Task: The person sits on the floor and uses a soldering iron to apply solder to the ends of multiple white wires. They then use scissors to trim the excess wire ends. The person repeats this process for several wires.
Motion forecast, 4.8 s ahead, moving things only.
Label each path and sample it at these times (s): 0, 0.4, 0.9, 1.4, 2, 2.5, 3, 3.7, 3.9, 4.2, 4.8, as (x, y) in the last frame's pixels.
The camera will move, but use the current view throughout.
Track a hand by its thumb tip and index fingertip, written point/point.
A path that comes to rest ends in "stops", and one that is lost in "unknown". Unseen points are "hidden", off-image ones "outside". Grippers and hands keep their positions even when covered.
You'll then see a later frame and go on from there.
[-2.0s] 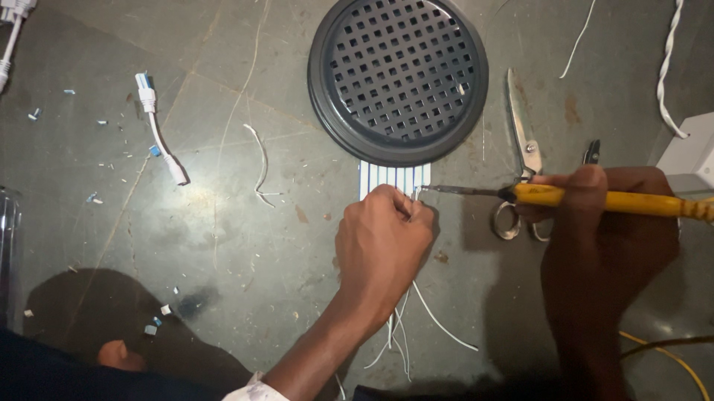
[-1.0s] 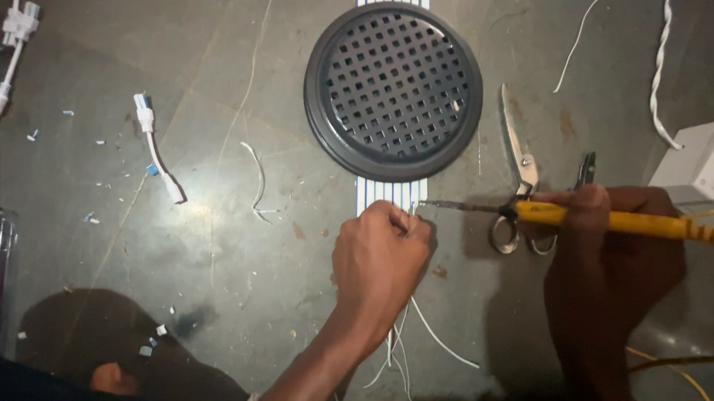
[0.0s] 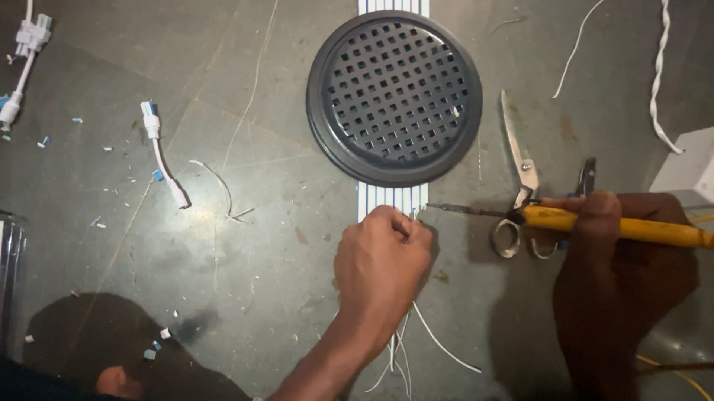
yellow soldering iron: (567, 221) (677, 214) (683, 223) (648, 219) (690, 198) (513, 169) (410, 112) (457, 121) (441, 122) (435, 118) (449, 123)
metal scissors: (525, 179) (525, 179) (525, 179) (525, 179) (525, 179) (525, 179) (525, 179) (525, 179) (533, 145) (518, 154) (572, 154)
short white wire piece: (580, 33) (580, 33) (580, 33) outside (410, 39) (496, 164) (444, 129) (461, 165) (465, 166) (474, 157) (478, 176)
left hand: (419, 225)/(408, 236) (447, 276)/(425, 258) (552, 116)/(509, 121) outside (429, 47)/(438, 54) (494, 191)/(502, 210) (445, 144)/(447, 168) (469, 177)/(472, 197) (471, 174)/(477, 185) (478, 168)/(484, 176) (486, 177)/(485, 198)
right hand: (606, 191)/(594, 209) outside/(694, 209) outside/(711, 216) (685, 196)/(670, 213) (701, 182)/(690, 177) (489, 232)/(558, 156) (387, 271)/(417, 258) (512, 203)/(537, 184) (511, 196)/(534, 187) (504, 202)/(525, 195) (568, 183)/(569, 153)

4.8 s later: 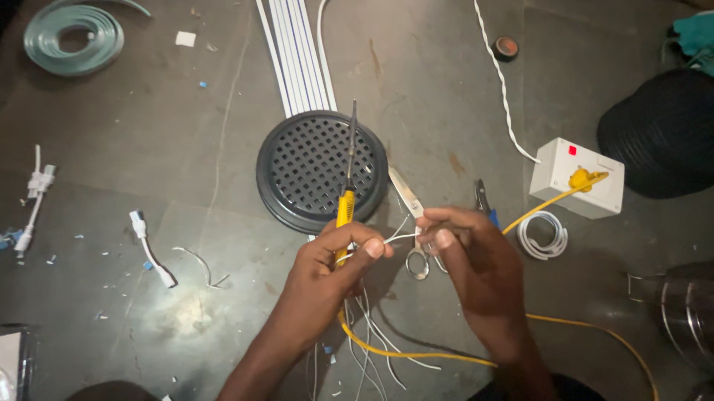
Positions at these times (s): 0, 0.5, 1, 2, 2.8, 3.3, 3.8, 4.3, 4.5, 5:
yellow soldering iron: (345, 212) (354, 219) (348, 217) (343, 216) (342, 218) (337, 214) (318, 212) (298, 208) (292, 204) (287, 206)
metal scissors: (416, 213) (416, 213) (416, 213) (416, 213) (416, 213) (421, 218) (417, 220) (402, 230) (384, 247) (378, 252)
short white wire piece: (388, 241) (396, 249) (396, 246) (390, 243) (388, 247) (382, 241) (364, 230) (335, 220) (329, 214) (321, 217)
left hand: (376, 243)/(386, 257) (383, 250)/(391, 265) (382, 251)/(389, 260) (377, 246)/(386, 256) (377, 251)/(385, 259) (373, 247)/(380, 253) (358, 234)/(366, 234) (332, 223)/(343, 225) (325, 219)/(338, 222) (322, 218)/(334, 222)
right hand: (437, 234)/(433, 214) (423, 255)/(427, 235) (422, 251)/(430, 236) (428, 243)/(430, 230) (443, 238)/(432, 223) (427, 260)/(440, 245) (412, 255)/(424, 257) (424, 283)/(411, 303) (432, 287)/(395, 315) (429, 296)/(394, 318)

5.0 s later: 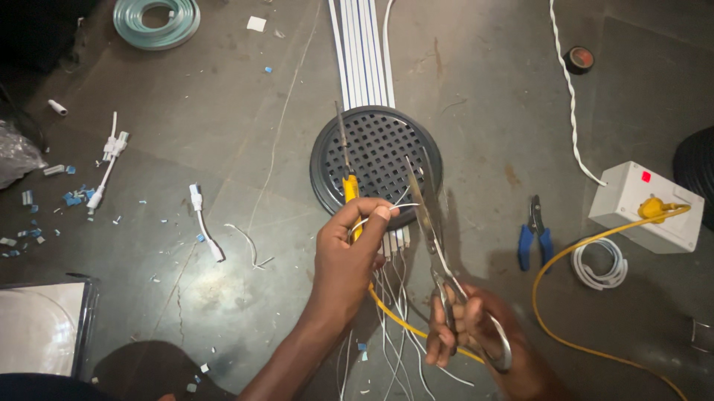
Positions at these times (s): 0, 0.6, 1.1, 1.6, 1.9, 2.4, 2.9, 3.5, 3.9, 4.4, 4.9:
metal scissors: (436, 252) (433, 253) (433, 252) (446, 248) (445, 250) (448, 254) (444, 253) (443, 254) (442, 250) (458, 245) (463, 235)
short white wire piece: (390, 208) (390, 208) (388, 207) (390, 209) (391, 209) (395, 219) stops
left hand: (384, 210)/(394, 216) (382, 210)/(392, 216) (380, 209)/(391, 215) (382, 210)/(393, 216) (384, 213)/(394, 218) (390, 222)/(394, 226) stops
right hand: (486, 302)/(440, 320) (471, 302)/(438, 322) (463, 298)/(444, 326) (454, 299)/(455, 320) (473, 290)/(452, 319) (471, 293)/(458, 323) (469, 294)/(457, 320) (458, 298)/(464, 330) (454, 295)/(468, 329) (469, 287)/(459, 312) (460, 283)/(461, 292)

